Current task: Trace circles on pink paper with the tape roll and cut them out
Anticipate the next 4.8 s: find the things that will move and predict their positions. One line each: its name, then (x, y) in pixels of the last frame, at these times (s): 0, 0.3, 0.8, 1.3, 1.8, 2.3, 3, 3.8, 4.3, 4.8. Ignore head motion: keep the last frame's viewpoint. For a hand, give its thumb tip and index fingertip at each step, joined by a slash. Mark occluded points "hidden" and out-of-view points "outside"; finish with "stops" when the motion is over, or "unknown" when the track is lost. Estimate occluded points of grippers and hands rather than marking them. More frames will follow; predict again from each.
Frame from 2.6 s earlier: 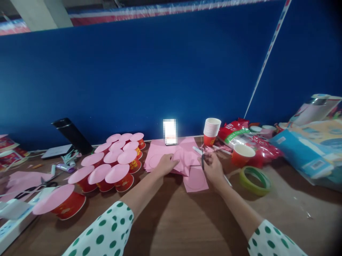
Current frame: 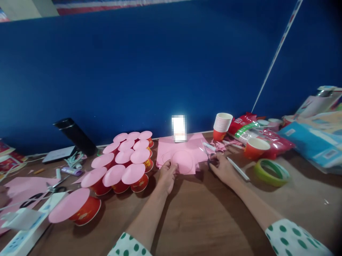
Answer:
pink paper square with traced circle: (183, 161) (183, 160) (183, 162) (183, 161) (183, 161) (184, 160) (188, 166) (190, 160) (190, 162) (190, 163)
left hand: (179, 163)/(177, 159) (180, 162)/(177, 160) (180, 162)/(178, 161) (180, 162)/(178, 161) (180, 162)/(178, 160) (181, 163)/(177, 160) (184, 165)/(181, 161) (186, 165)/(183, 167) stops
right hand: (208, 163)/(210, 161) (211, 164)/(213, 164) (210, 168)/(210, 168) (209, 169)/(209, 166) (212, 167)/(208, 161) (212, 166)/(210, 161) (202, 165)/(203, 156) (200, 162)/(204, 153) stops

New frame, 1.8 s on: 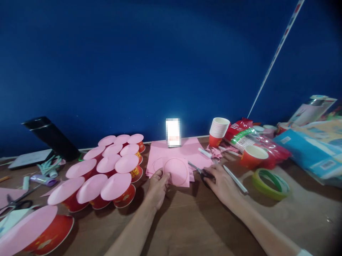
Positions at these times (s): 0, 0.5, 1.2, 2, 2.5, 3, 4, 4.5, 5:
black-handled scissors: (200, 171) (201, 170) (202, 167) (203, 163) (202, 163) (200, 164) (192, 175) stops
pink paper square with traced circle: (176, 171) (176, 170) (181, 177) (184, 170) (183, 173) (183, 173) (172, 166) stops
left hand: (173, 172)/(171, 169) (173, 173)/(170, 169) (177, 175)/(174, 170) (179, 176)/(176, 177) (179, 175)/(177, 179) (180, 176)/(175, 178) (173, 171)/(169, 175) stops
right hand: (207, 176)/(204, 169) (208, 176)/(205, 169) (197, 176)/(199, 165) (195, 172)/(200, 161) (194, 174)/(199, 161) (194, 173)/(198, 162) (189, 185)/(187, 174) stops

